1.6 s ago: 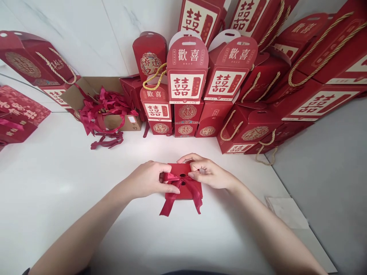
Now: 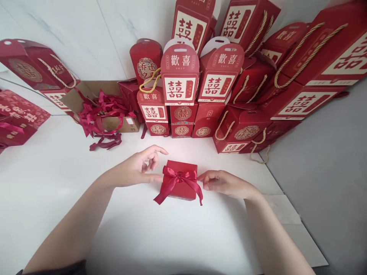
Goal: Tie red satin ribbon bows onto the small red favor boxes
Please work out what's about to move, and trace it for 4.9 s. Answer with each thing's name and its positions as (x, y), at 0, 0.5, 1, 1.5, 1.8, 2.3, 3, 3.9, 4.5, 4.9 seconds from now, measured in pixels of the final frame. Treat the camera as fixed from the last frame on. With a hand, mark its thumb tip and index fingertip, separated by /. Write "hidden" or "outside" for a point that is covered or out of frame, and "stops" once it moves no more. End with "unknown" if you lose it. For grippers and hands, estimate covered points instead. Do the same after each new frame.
small red favor box with tied bow: (180, 180) (145, 179) outside stops
small red favor box with gold rope handles: (242, 128) (242, 128) (242, 128) (242, 128) (239, 126) (237, 130) (170, 187) (174, 212) stops
red satin ribbon: hidden hidden hidden hidden hidden hidden (111, 138) (172, 196) (189, 214) (192, 202)
left hand: (165, 182)/(169, 159) (158, 189)/(160, 155) (76, 140)/(50, 124) (155, 157)/(154, 145) (155, 157)/(154, 145) (156, 158)/(154, 146) (113, 136)/(112, 130) (172, 214)/(171, 195) (178, 244)/(185, 215) (196, 207)/(197, 209)
right hand: (205, 188)/(204, 189) (200, 177)/(202, 183) (198, 177)/(201, 182) (234, 129)/(232, 124) (242, 131)/(245, 109) (240, 128)/(240, 109) (172, 208)/(169, 211) (186, 189)/(176, 174) (199, 200)/(193, 185) (197, 197)/(202, 201)

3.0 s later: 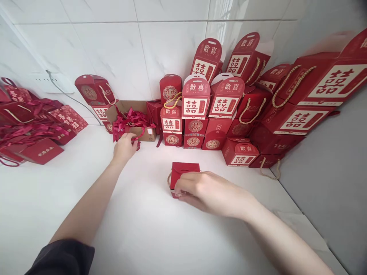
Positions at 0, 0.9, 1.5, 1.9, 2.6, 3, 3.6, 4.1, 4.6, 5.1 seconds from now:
small red favor box with gold rope handles: (185, 178) (191, 184) stops
red satin ribbon: (136, 142) (188, 179) (202, 194) (204, 189) (203, 188) (209, 192) (186, 223) (197, 210) (187, 197) (166, 177)
left hand: (138, 140)/(137, 136) (187, 194)/(186, 184) (191, 218)/(198, 202) (207, 192)/(208, 199) (201, 209)/(204, 207) (194, 224)/(193, 224) (171, 155)/(183, 158) (185, 187)/(198, 184) (183, 176)/(196, 169) (142, 130)/(152, 126)
right hand: (186, 195)/(183, 198) (201, 170)/(193, 160) (211, 178)/(205, 170) (209, 181)/(212, 188) (209, 173)/(224, 184) (231, 165)/(245, 180) unknown

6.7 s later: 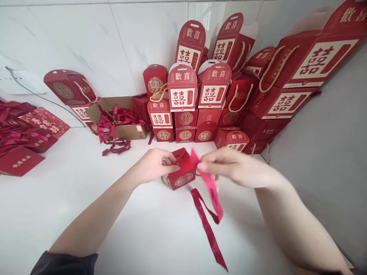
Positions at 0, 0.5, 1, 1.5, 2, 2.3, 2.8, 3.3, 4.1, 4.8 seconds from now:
red satin ribbon: (214, 205) (200, 202) (194, 194) (200, 193) (203, 195) (203, 196) (203, 195) (203, 194) (203, 195) (201, 186)
left hand: (182, 169)/(179, 170) (185, 158)/(183, 172) (179, 158)/(179, 159) (169, 158)/(175, 155) (170, 161)/(178, 154) (173, 161)/(179, 158) (173, 154)/(172, 159) (162, 151)/(161, 153) (177, 162)/(171, 166) unknown
right hand: (204, 172)/(219, 184) (184, 172)/(192, 185) (188, 164)/(184, 167) (180, 160)/(183, 170) (181, 158)/(183, 168) (181, 158)/(184, 168) (180, 160)/(178, 167) (187, 153)/(187, 152) (182, 163)/(186, 159) (200, 151)/(199, 154)

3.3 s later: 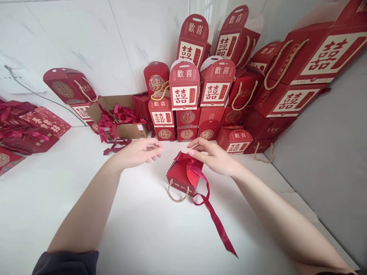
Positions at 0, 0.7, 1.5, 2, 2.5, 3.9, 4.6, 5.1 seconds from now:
red satin ribbon: (206, 195) (206, 195) (203, 186) (201, 181) (191, 167) (186, 160) (183, 137) (190, 119)
left hand: (164, 150)/(162, 152) (179, 161)/(173, 165) unknown
right hand: (190, 152)/(189, 151) (185, 163)/(189, 158) (202, 150)/(202, 153) (202, 176)/(208, 179) (197, 171)/(196, 162) (237, 147)/(233, 152) (212, 102)/(211, 118) (197, 102)/(194, 122)

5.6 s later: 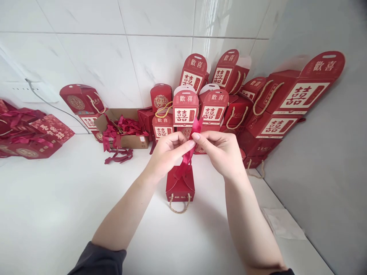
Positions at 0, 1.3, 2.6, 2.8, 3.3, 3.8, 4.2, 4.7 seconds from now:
small red favor box with gold rope handles: (180, 183) (192, 188) (196, 189) (196, 188) (198, 187) (198, 189) (200, 185) (198, 190)
red satin ribbon: (192, 144) (197, 146) (200, 165) (198, 173) (202, 174) (208, 174) (192, 187) (189, 185)
left hand: (196, 142)/(188, 151) (192, 188)/(197, 186) (199, 185)/(201, 181) (199, 185)/(200, 183) (200, 188)/(202, 184) (200, 184)/(204, 183) (202, 184)/(203, 186) (201, 186)/(191, 190)
right hand: (193, 138)/(192, 146) (202, 128)/(203, 141) (209, 152)/(204, 154) (207, 173)/(202, 172) (208, 170)/(205, 172) (229, 165)/(226, 170) (175, 203)/(175, 211) (201, 165)/(199, 172)

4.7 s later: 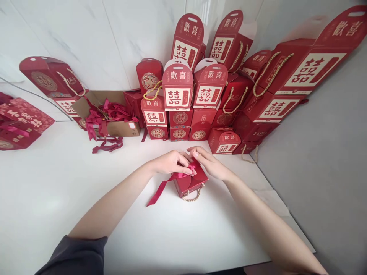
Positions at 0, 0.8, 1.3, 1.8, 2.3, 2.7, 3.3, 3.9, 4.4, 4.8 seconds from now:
red satin ribbon: (181, 173) (190, 171) (190, 174) (186, 174) (187, 173) (189, 172) (190, 168) (192, 169) (196, 170) (196, 173)
left hand: (193, 174)/(183, 178) (190, 173)/(193, 172) (190, 175)/(191, 176) (185, 166)/(186, 167) (185, 167)/(187, 168) (186, 168)/(188, 168) (187, 169)/(188, 170) (187, 169)/(189, 169) (187, 173)/(192, 176) (187, 172)/(192, 174)
right hand: (193, 153)/(191, 160) (200, 175)/(202, 175) (198, 170)/(196, 168) (192, 166)/(186, 162) (195, 166)/(192, 161) (199, 166)/(195, 160) (215, 154)/(213, 151) (209, 164)/(201, 155) (197, 158)/(198, 174) (199, 172)/(202, 175)

